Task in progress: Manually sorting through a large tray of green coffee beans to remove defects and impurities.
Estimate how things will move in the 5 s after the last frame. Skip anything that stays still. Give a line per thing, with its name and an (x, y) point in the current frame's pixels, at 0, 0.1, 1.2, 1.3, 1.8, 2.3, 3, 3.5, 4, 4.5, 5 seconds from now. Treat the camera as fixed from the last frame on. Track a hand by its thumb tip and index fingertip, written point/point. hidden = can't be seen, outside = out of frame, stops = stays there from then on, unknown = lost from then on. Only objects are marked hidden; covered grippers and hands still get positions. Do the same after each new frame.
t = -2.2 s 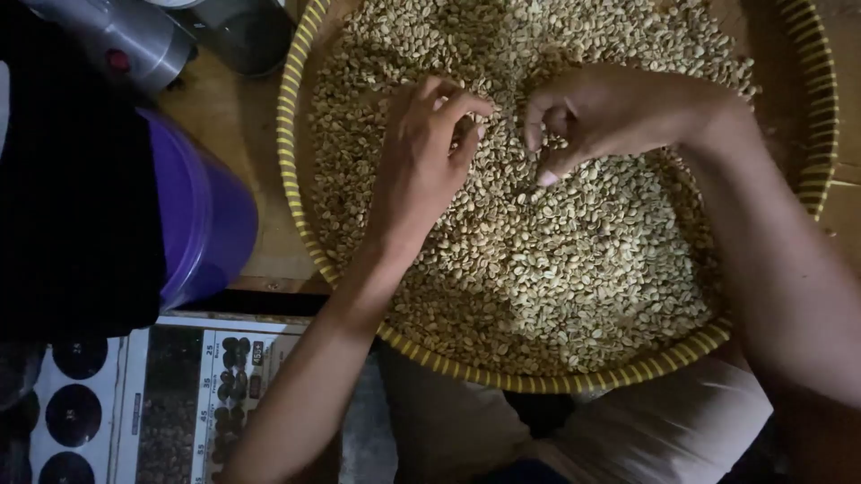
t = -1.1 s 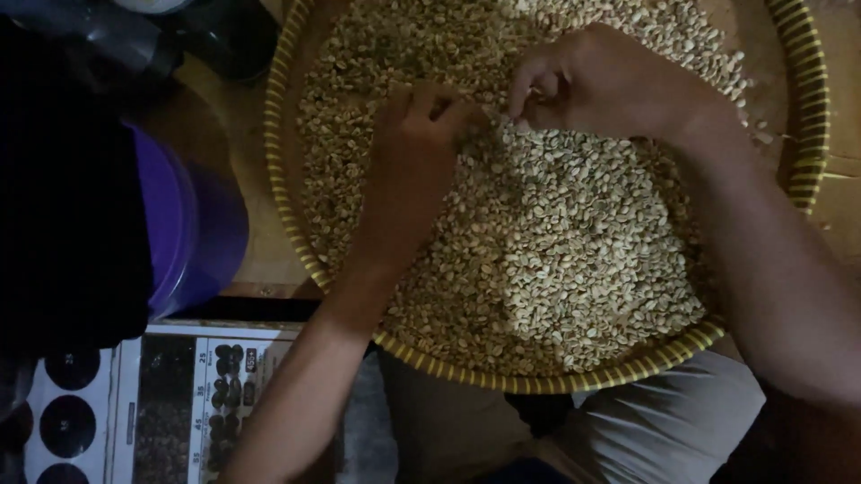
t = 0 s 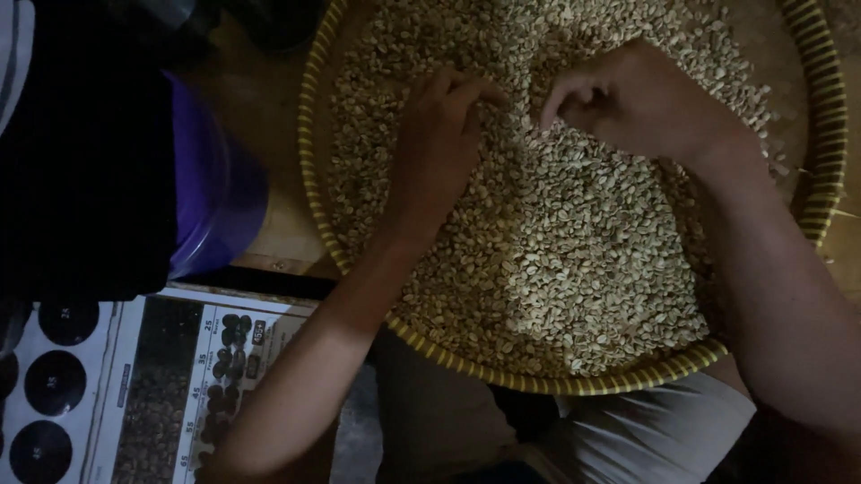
left hand: (474, 115)/(500, 106) (476, 117)/(499, 110) (497, 122)/(501, 107) (498, 122)/(499, 107) (497, 120)/(497, 106) (499, 124)/(497, 111) (489, 125)/(499, 107) (478, 122)/(498, 106) (478, 120)/(494, 110) (488, 129)/(505, 111) (484, 123)/(497, 106)
right hand: (566, 117)/(549, 123) (571, 109)/(551, 105) (560, 130)/(546, 123) (568, 170)/(550, 161) (555, 195)/(549, 191) (562, 140)/(572, 153) (566, 141)/(555, 149) (554, 163)/(542, 174) (551, 167)/(537, 183) (549, 168)/(520, 141) (553, 194)/(522, 172)

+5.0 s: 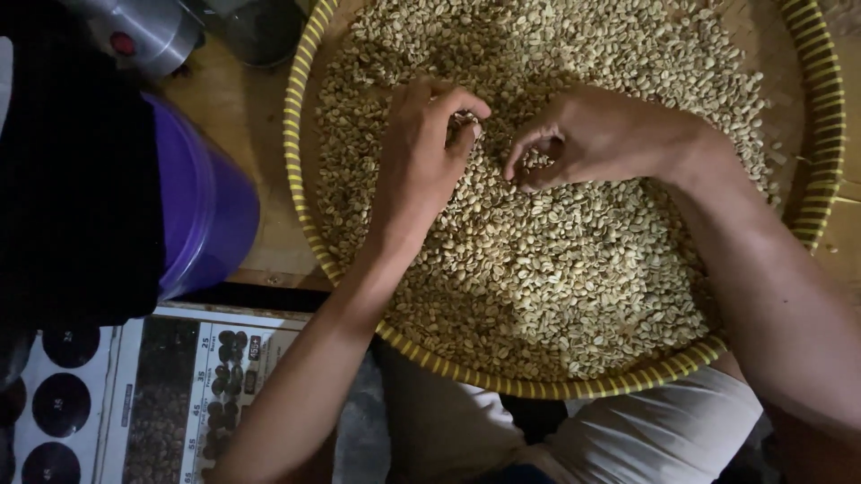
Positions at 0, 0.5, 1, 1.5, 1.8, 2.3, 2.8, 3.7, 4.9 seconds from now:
left hand: (468, 127)/(479, 111) (485, 133)/(487, 117) (463, 117)/(482, 106) (468, 117)/(485, 105) (466, 121)/(482, 109) (468, 124)/(481, 110) (470, 121)/(481, 106) (505, 146)/(505, 120) (451, 94)/(450, 92)
right hand: (538, 194)/(508, 174) (541, 147)/(534, 158) (536, 128)/(545, 137) (564, 101)/(550, 95) (537, 146)/(511, 146) (544, 192)/(520, 180) (534, 191)/(519, 174) (568, 54)/(587, 98) (483, 160)/(478, 138)

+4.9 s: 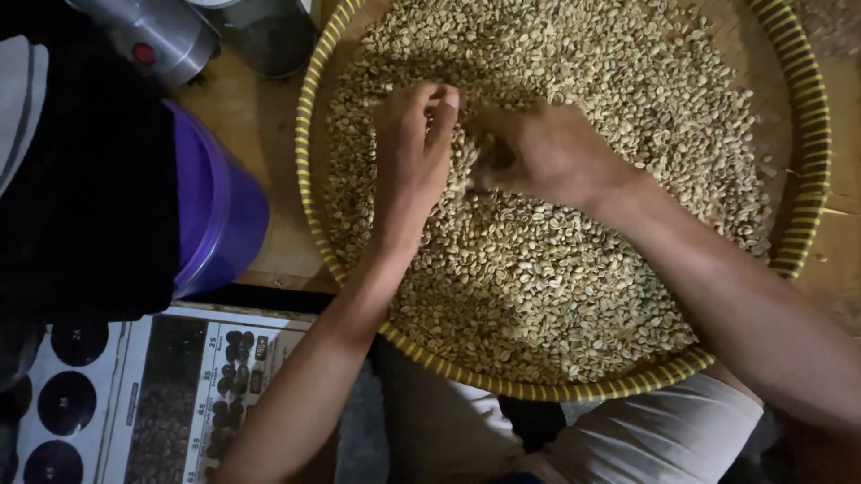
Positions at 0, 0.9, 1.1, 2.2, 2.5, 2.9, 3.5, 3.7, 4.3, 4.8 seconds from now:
left hand: (455, 102)/(454, 101) (481, 146)/(474, 120) (492, 187)/(486, 147) (504, 176)/(485, 139) (487, 145)/(484, 137) (478, 146)/(476, 123) (473, 146)/(480, 136) (505, 191)/(492, 149) (471, 130)/(470, 116) (498, 172)/(487, 134)
right hand: (486, 165)/(481, 144) (503, 165)/(509, 155) (529, 112)/(524, 113) (521, 133)/(518, 145) (544, 72)/(566, 109) (527, 175)/(519, 162) (538, 137)/(524, 127) (527, 190)/(520, 175) (498, 180)/(510, 168) (541, 159)/(539, 145)

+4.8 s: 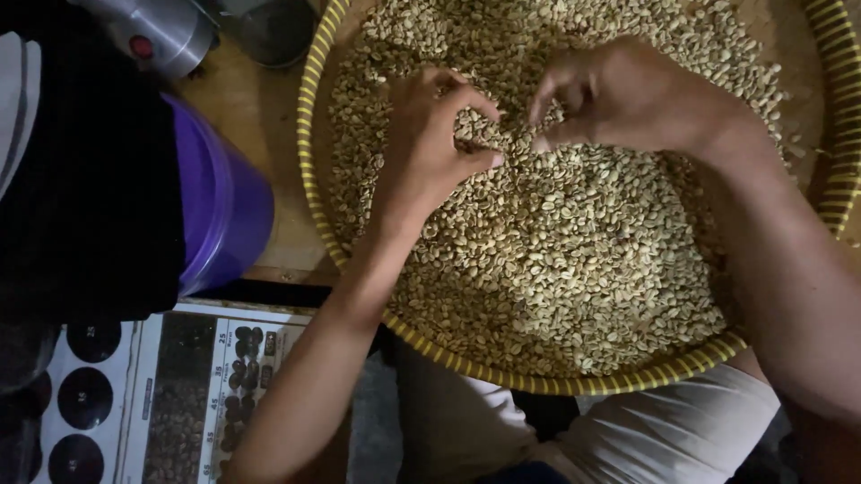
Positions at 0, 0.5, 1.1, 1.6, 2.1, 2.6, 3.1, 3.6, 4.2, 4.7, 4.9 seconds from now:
left hand: (501, 159)/(490, 119) (498, 162)/(498, 151) (491, 160)/(498, 143) (494, 160)/(498, 141) (490, 158)/(496, 141) (537, 220)/(520, 161) (482, 133)/(491, 118) (480, 132)/(489, 121) (471, 116)/(490, 106) (466, 120)/(485, 100) (452, 118)/(474, 91)
right hand: (546, 144)/(544, 129) (545, 105)/(542, 102) (552, 190)/(522, 179) (543, 196)/(514, 185) (541, 195)/(527, 191) (560, 92)/(579, 126) (554, 124)/(545, 121) (532, 177)/(512, 139) (563, 70)/(571, 33) (543, 88)/(544, 56) (527, 128)/(526, 132)

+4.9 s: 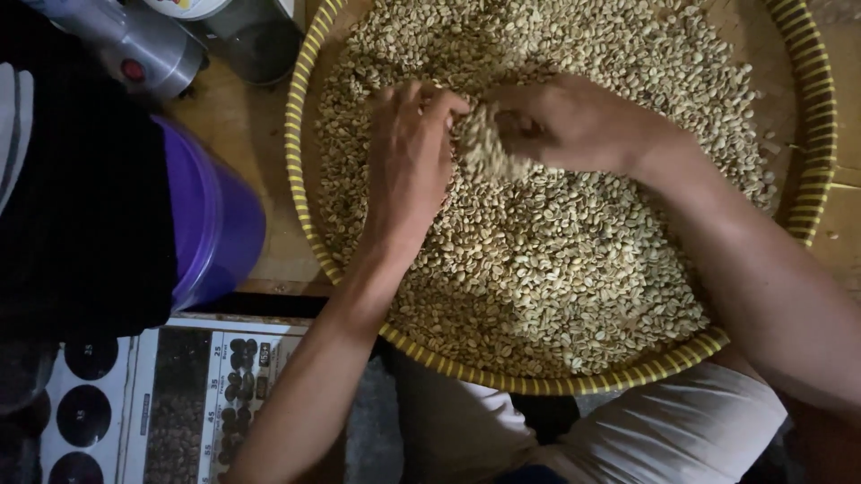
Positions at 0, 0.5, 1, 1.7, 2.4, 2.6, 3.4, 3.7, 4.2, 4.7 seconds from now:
left hand: (436, 130)/(454, 103) (521, 207)/(516, 132) (440, 126)/(466, 90) (464, 133)/(475, 104) (457, 126)/(463, 125) (461, 127)/(465, 127) (458, 123)/(466, 102) (501, 164)/(486, 114) (446, 119)/(465, 86) (468, 126)/(468, 108)
right hand: (507, 137)/(506, 140) (540, 90)/(531, 84) (546, 173)/(537, 154) (548, 58)/(562, 53) (525, 176)/(504, 171) (526, 169)/(513, 171) (519, 115)/(549, 143) (520, 95)/(538, 132) (537, 68)/(515, 78) (510, 147)/(492, 136)

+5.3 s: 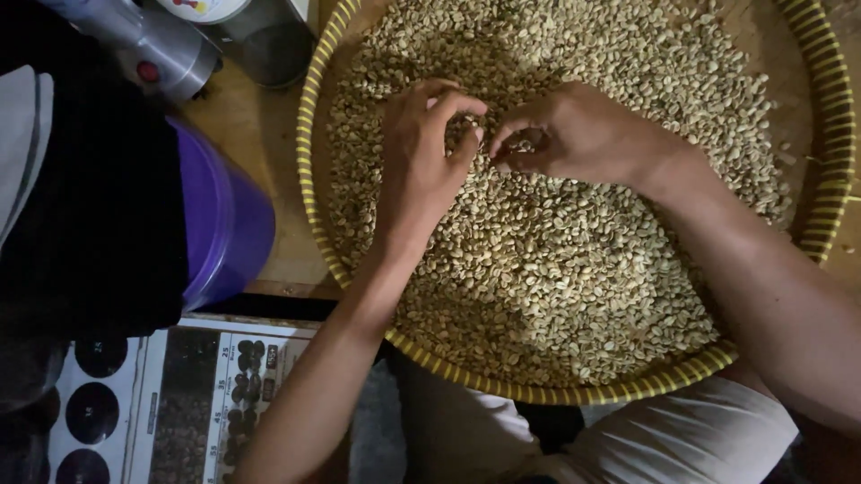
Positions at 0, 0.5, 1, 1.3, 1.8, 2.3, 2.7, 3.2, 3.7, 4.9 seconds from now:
left hand: (479, 133)/(477, 111) (478, 136)/(479, 116) (476, 137)/(479, 113) (479, 137)/(476, 115) (480, 135)/(478, 116) (476, 138)/(476, 116) (479, 139)/(477, 115) (467, 132)/(472, 115) (471, 130)/(473, 112) (485, 196)/(498, 185)
right hand: (511, 166)/(499, 152) (524, 158)/(505, 145) (510, 171)/(495, 158) (503, 175)/(493, 160) (515, 178)/(516, 172) (529, 127)/(517, 149) (524, 122)/(528, 146) (508, 177)/(489, 167) (515, 148)/(509, 148) (539, 96)/(534, 114)

